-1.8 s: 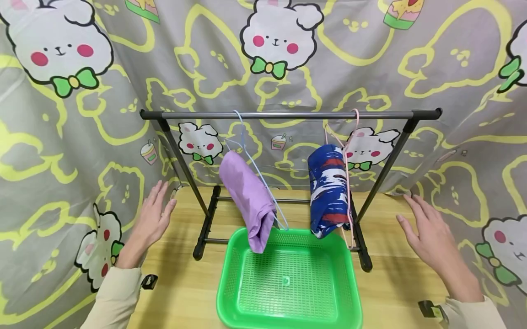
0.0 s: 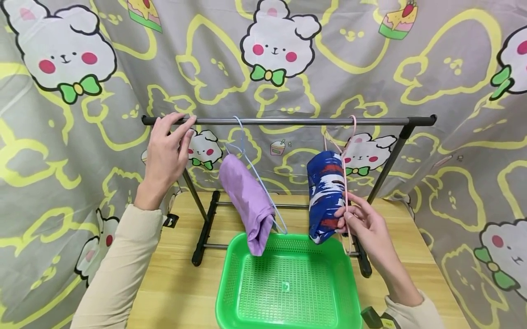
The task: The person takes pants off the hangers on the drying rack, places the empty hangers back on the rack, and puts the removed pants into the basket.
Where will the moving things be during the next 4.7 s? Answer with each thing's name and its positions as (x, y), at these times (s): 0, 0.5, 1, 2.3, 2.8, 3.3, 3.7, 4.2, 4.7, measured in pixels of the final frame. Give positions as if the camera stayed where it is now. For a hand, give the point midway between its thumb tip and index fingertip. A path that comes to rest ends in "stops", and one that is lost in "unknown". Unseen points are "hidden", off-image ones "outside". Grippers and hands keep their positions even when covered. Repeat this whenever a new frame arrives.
blue patterned pants: (326, 196) (329, 200) (328, 200) (345, 206) (352, 211) (353, 211) (362, 213) (371, 242) (370, 274)
pink hanger: (344, 175) (347, 175) (348, 174) (369, 169) (375, 172) (379, 171) (394, 174) (396, 199) (380, 223)
right hand: (347, 204) (352, 205) (356, 203) (386, 202) (393, 208) (400, 209) (417, 216) (428, 249) (425, 274)

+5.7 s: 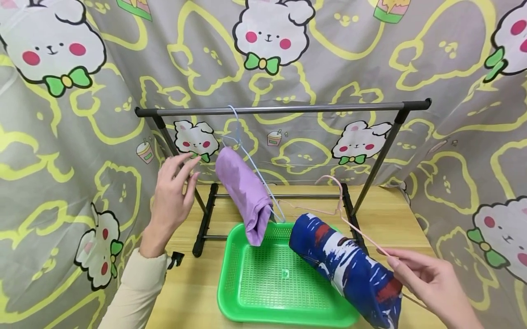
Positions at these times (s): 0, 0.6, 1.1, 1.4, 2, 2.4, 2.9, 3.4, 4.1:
blue patterned pants: (345, 266) (335, 271) (318, 270) (307, 267) (292, 264) (295, 267) (295, 271) (298, 274) (303, 270)
pink hanger: (343, 220) (324, 230) (304, 232) (291, 231) (276, 228) (275, 231) stops
left hand: (197, 166) (210, 207) (226, 243) (242, 251) (259, 243) (268, 248) (271, 258) stops
right hand: (391, 258) (375, 261) (354, 259) (342, 256) (326, 250) (326, 251) (325, 252) (324, 254) (320, 252)

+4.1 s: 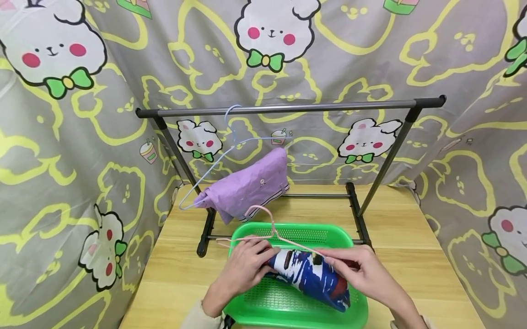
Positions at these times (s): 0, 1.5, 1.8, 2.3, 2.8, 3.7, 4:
blue patterned pants: (308, 275) (311, 281) (309, 276) (298, 267) (300, 269) (302, 262) (302, 262)
pink hanger: (277, 239) (298, 230) (309, 230) (354, 221) (388, 178) (385, 156) (386, 158)
left hand: (278, 263) (280, 268) (276, 264) (261, 258) (265, 260) (269, 257) (269, 257)
right hand: (326, 257) (339, 249) (349, 250) (398, 250) (434, 216) (418, 188) (415, 190)

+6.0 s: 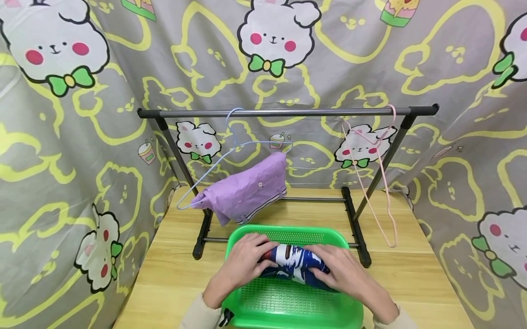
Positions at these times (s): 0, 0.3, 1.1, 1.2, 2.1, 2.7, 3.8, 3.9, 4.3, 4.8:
blue patterned pants: (293, 262) (292, 257) (286, 254) (286, 256) (287, 284) (285, 287) (289, 295) stops
left hand: (279, 256) (277, 252) (275, 258) (277, 263) (277, 287) (276, 284) (243, 209) (237, 197) (210, 146) (201, 122)
right hand: (307, 262) (307, 256) (300, 263) (301, 267) (300, 288) (300, 290) (297, 283) (297, 282) (290, 269) (269, 237)

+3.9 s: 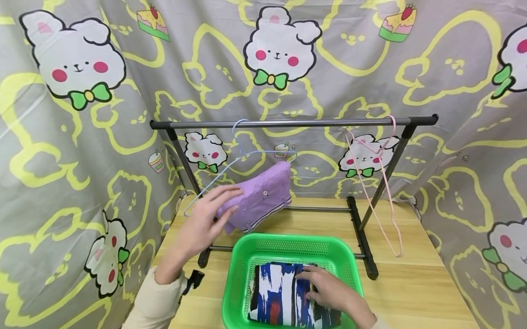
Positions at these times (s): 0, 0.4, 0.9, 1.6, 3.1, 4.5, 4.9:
purple pants: (255, 196) (255, 196) (255, 196) (255, 196) (252, 194) (262, 214) (269, 203)
light blue hanger: (239, 159) (239, 159) (239, 159) (239, 159) (236, 163) (260, 164) (276, 154)
left hand: (241, 202) (216, 153) (208, 131) (207, 130) (207, 128) stops
right hand: (300, 291) (293, 277) (272, 244) (233, 201) (219, 193) (284, 191) (304, 187)

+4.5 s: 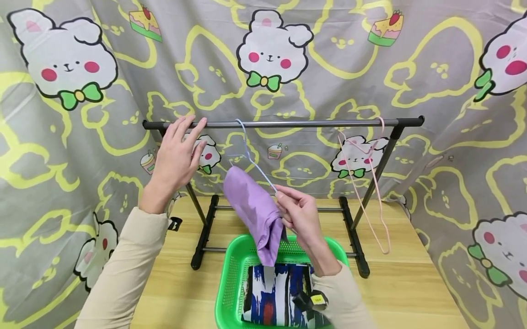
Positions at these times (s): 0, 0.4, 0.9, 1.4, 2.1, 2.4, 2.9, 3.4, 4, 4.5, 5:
purple pants: (255, 213) (262, 202) (271, 212) (280, 222) (285, 232) (285, 240) (290, 253) (291, 261) stops
light blue hanger: (254, 164) (269, 154) (280, 163) (288, 175) (290, 191) (288, 198) (280, 208) (275, 217) (275, 222) (271, 223) (267, 222)
left hand: (203, 130) (205, 130) (204, 130) (203, 138) (213, 186) (228, 209) (254, 227) (259, 238) (260, 244) (257, 242) (257, 238)
right hand: (276, 191) (296, 186) (312, 199) (324, 214) (333, 227) (338, 233) (338, 239) (339, 246) (340, 245) (331, 248) (326, 247)

